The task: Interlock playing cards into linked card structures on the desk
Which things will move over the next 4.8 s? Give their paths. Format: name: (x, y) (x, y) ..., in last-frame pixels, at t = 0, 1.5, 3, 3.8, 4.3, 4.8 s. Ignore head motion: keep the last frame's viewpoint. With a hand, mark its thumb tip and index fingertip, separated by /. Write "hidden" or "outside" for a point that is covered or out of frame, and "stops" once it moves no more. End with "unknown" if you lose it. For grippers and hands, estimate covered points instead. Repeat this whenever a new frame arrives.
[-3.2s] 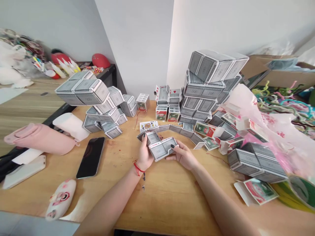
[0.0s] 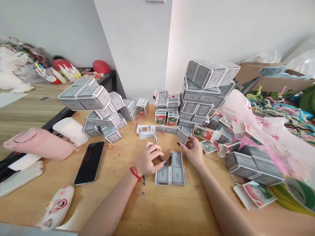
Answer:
long strip of linked folded cards: (157, 136) (168, 151) (169, 167) (170, 168) (171, 170) (166, 173)
folded gray-backed playing card: hidden (187, 131) (187, 131) (186, 136) (184, 129) (172, 128)
left hand: (163, 162)/(164, 158) (160, 150)/(157, 152) (157, 137)/(161, 135) (155, 142)/(155, 139) (157, 144)/(164, 137) (156, 143)/(161, 132)
right hand: (180, 144)/(186, 137) (192, 138)/(191, 135) (190, 139)/(186, 135) (184, 139)/(186, 133) (182, 133)/(183, 132) (174, 131)/(174, 130)

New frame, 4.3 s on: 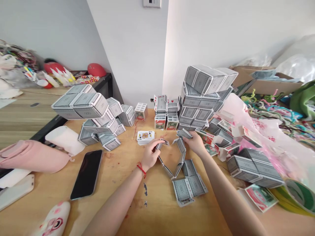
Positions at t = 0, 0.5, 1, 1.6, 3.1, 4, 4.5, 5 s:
long strip of linked folded cards: (174, 177) (168, 179) (167, 178) (167, 180) (173, 173) (174, 181) (174, 185) (174, 185)
folded gray-backed playing card: (185, 134) (173, 133) (171, 135) (170, 136) (166, 138) (173, 138) (179, 132) (179, 132)
left hand: (158, 151)/(165, 143) (157, 149)/(162, 138) (156, 147)/(160, 137) (156, 147)/(160, 137) (160, 143)/(161, 138) (155, 147)/(161, 141) (146, 139)/(148, 130) (144, 141)/(145, 132)
right hand: (183, 137)/(184, 137) (174, 136)/(174, 135) (173, 138)/(172, 138) (173, 138)/(171, 138) (170, 138)/(168, 142) (172, 139)/(170, 137) (180, 132)/(174, 134) (180, 132)/(175, 133)

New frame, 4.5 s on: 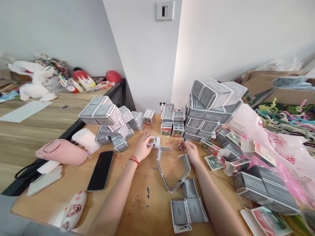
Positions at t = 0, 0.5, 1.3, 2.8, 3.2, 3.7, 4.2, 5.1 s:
folded gray-backed playing card: (184, 141) (184, 141) (182, 143) (178, 146) (179, 145) stops
queen of spades playing card: (153, 140) (152, 141) (173, 143) (171, 142) (171, 141) (175, 145) stops
left hand: (152, 145)/(154, 136) (150, 146)/(152, 138) (169, 149)/(172, 138) (171, 148)/(171, 139) (166, 139)/(168, 137) (171, 145)/(171, 146) (171, 145)/(170, 145) (168, 144)/(170, 141)
right hand: (185, 141)/(179, 142) (185, 141)/(180, 142) (180, 145)/(178, 145) (180, 145)/(179, 141) (180, 144)/(181, 140) (182, 144)/(181, 140) (179, 146)/(179, 144) (178, 146)/(177, 143)

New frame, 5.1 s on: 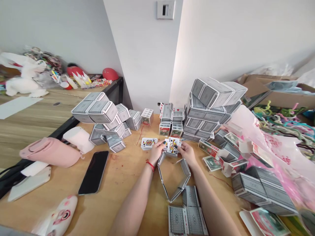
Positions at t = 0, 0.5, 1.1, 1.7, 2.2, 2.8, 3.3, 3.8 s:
left hand: (167, 144)/(168, 141) (168, 145)/(171, 142) (170, 147)/(172, 145) (170, 146)/(173, 145) (173, 147)/(175, 145) (172, 146)/(172, 148) (170, 143)/(168, 148) (170, 142)/(170, 151)

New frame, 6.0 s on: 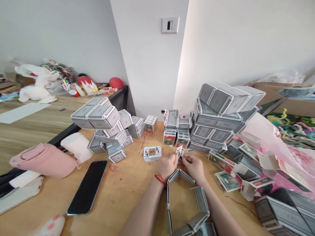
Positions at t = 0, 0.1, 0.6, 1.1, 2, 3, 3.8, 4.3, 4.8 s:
queen of spades playing card: (180, 153) (180, 152) (180, 153) (179, 154) (184, 158) (174, 154) (180, 157) (181, 160) (182, 160)
left hand: (177, 156)/(175, 161) (178, 156)/(176, 162) (176, 154)/(175, 160) (176, 155)/(175, 160) (180, 155)/(178, 164) (183, 154)/(182, 155) (174, 153)/(175, 152) (176, 154)/(177, 152) (176, 155)/(179, 153)
right hand: (181, 157)/(180, 157) (181, 157)/(180, 156) (182, 158)/(181, 154) (182, 156)/(180, 157) (186, 157)/(185, 157) (177, 161)/(180, 166) (184, 156)/(181, 151) (184, 156)/(182, 153) (185, 156)/(185, 155)

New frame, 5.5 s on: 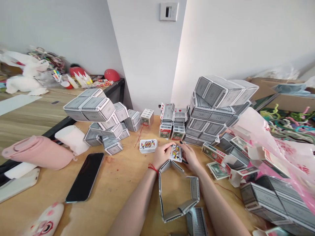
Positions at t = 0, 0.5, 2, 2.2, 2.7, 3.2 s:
right hand: (180, 145)/(179, 146) (179, 149)/(179, 154) (172, 152)/(169, 157) (171, 152)/(169, 158) stops

